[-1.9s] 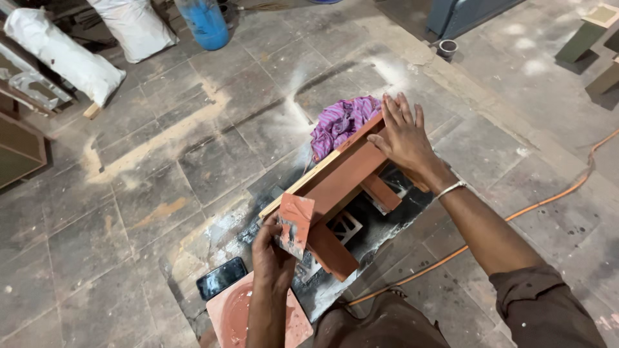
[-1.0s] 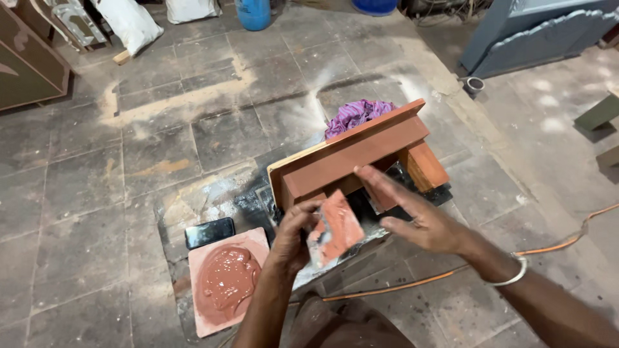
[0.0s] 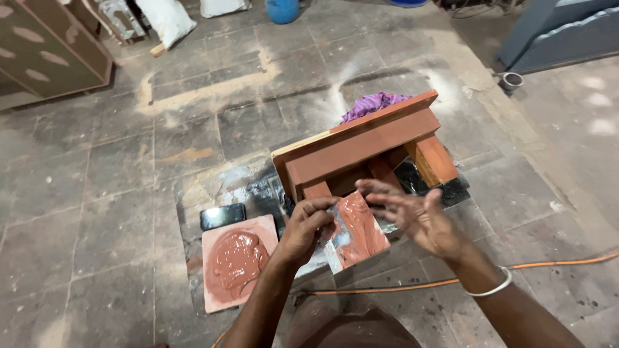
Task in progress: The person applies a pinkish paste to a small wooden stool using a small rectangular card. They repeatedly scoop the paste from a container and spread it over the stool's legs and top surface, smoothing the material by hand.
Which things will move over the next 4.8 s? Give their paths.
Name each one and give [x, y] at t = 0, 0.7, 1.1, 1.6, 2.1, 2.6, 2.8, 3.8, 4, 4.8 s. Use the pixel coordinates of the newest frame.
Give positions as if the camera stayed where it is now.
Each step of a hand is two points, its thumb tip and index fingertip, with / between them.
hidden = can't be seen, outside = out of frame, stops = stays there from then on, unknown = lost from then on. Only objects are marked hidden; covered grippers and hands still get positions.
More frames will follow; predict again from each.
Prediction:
small rectangular paste-covered card: [355, 232] [281, 177] [252, 184] [232, 187] [235, 188] [227, 190] [224, 194] [255, 203] [270, 200] [408, 203]
left hand: [332, 216]/[346, 207] [261, 172]/[273, 162] [236, 178]/[251, 166] [215, 183]/[228, 173] [218, 184]/[231, 173] [211, 188]/[223, 176] [208, 192]/[221, 180] [243, 195]/[256, 182] [258, 194]/[272, 180] [386, 189]/[400, 179]
right hand: [435, 190]/[375, 201] [333, 179]/[331, 153] [317, 167]/[337, 131] [280, 173]/[288, 141] [280, 182]/[294, 144] [248, 187]/[255, 151] [254, 175]/[262, 140] [328, 169]/[292, 140] [385, 144]/[367, 111] [471, 146]/[416, 164]

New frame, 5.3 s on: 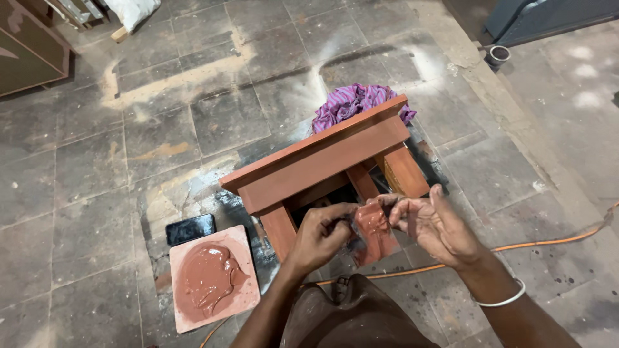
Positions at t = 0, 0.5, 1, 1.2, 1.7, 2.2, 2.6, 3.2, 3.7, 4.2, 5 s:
small rectangular paste-covered card: [372, 233] [372, 231] [382, 218] [386, 228] [356, 207] [320, 206] [280, 214] [221, 235] [237, 272] [246, 262] [241, 229]
left hand: [340, 226]/[358, 210] [346, 226]/[357, 206] [365, 222]/[374, 202] [363, 225]/[372, 207] [334, 197]/[345, 190] [297, 201]/[310, 186] [260, 203]/[277, 191] [200, 226]/[219, 212] [225, 247]/[242, 237] [233, 243]/[248, 233] [218, 221]/[229, 203]
right hand: [440, 183]/[397, 223] [441, 200]/[403, 211] [390, 278]/[403, 191] [395, 250]/[403, 173] [396, 237]/[370, 214] [406, 135]/[407, 116] [391, 143]/[402, 123] [365, 148]/[374, 128] [252, 273]/[211, 244] [269, 301]/[257, 262] [352, 157]/[352, 140]

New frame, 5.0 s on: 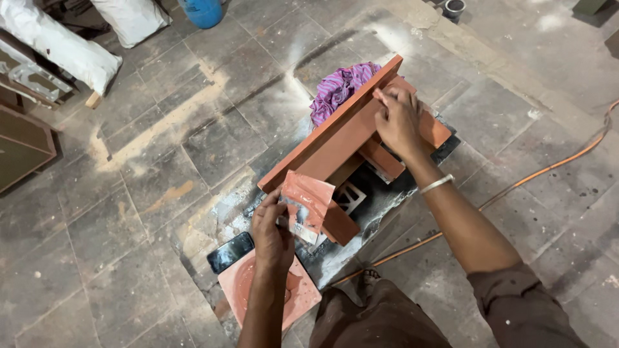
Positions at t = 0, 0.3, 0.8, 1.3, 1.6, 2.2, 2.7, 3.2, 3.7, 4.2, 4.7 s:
small rectangular paste-covered card: [305, 205] [269, 209] [242, 215] [222, 229] [211, 245] [278, 277] [310, 277] [316, 296] [238, 242] [214, 233] [188, 251]
left hand: [282, 204]/[286, 185] [248, 207]/[255, 188] [222, 216]/[233, 198] [201, 229]/[214, 210] [192, 244]/[205, 226] [259, 263]/[271, 248] [285, 272]/[299, 254] [291, 276]/[308, 265] [216, 238]/[230, 222] [193, 232]/[209, 211] [171, 250]/[187, 232]
right hand: [380, 110]/[376, 94] [360, 130]/[350, 115] [390, 95]/[385, 82] [347, 146]/[341, 126] [345, 134]/[347, 119] [312, 284]/[255, 274] [384, 269]/[327, 266] [368, 295]/[329, 275] [303, 209]/[287, 194] [279, 202]/[278, 182] [274, 195]/[276, 177]

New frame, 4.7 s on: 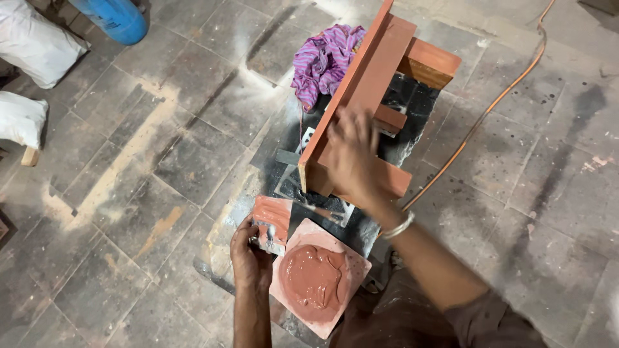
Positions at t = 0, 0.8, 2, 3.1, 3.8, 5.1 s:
small rectangular paste-covered card: [270, 224] [275, 223] [299, 230] [413, 133] [453, 95] [408, 18]
left hand: [254, 227]/[261, 208] [256, 226]/[264, 207] [278, 227]/[282, 208] [387, 134]/[387, 121] [431, 94]/[436, 78] [416, 79]/[418, 73]
right hand: [336, 146]/[331, 129] [338, 149]/[336, 123] [353, 165]/[319, 158] [419, 13]/[394, 7] [493, 68]/[464, 70] [429, 26]/[418, 6]

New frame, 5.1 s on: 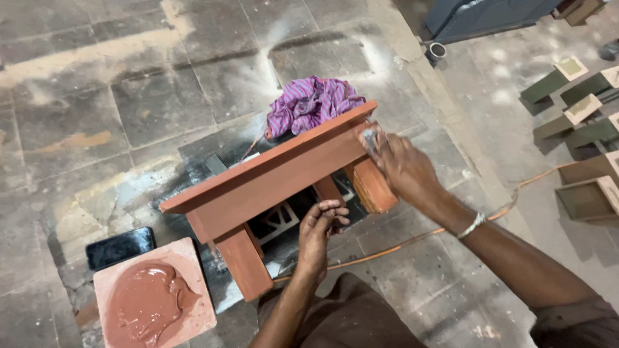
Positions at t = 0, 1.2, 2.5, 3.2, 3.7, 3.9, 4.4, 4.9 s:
small rectangular paste-covered card: [368, 139] [388, 171] [383, 199] [375, 141] [356, 132] [379, 157] [323, 200] [252, 213]
left hand: [331, 210]/[338, 204] [334, 216]/[344, 210] [325, 210]/[336, 213] [314, 217]/[322, 214] [320, 218]/[329, 214] [316, 212]/[326, 208] [316, 228]/[327, 230] [310, 277]/[315, 276]
right hand: [384, 160]/[383, 134] [395, 181]/[378, 161] [398, 210]/[381, 191] [399, 148]/[385, 132] [369, 144]/[354, 129] [392, 167]/[373, 152] [348, 210]/[325, 187] [266, 235]/[253, 213]

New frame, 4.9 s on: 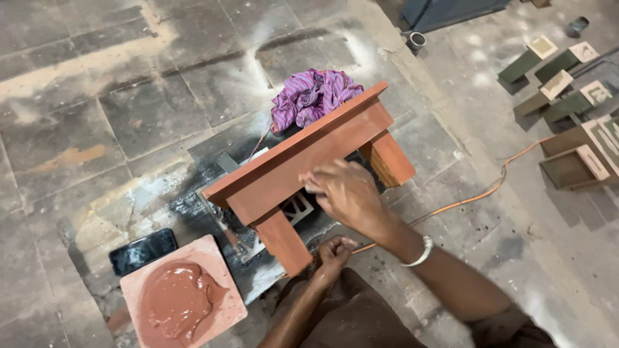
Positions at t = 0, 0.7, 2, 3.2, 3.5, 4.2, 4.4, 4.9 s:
small rectangular paste-covered card: [309, 181] [306, 162] [259, 181] [318, 276] [376, 265] [388, 238] [386, 224] [402, 204]
left hand: [352, 246]/[356, 245] [296, 292]/[301, 291] [225, 256]/[233, 253] [238, 267]/[248, 272] [282, 261]/[259, 242] [279, 220]/[230, 198] [273, 210]/[233, 188] [298, 200]/[253, 168]
right hand: [324, 200]/[311, 180] [317, 170]/[310, 156] [271, 189]/[253, 168] [319, 280]/[305, 274] [383, 267]/[374, 254] [395, 242]/[387, 229] [390, 226]/[382, 216] [407, 206]/[399, 201]

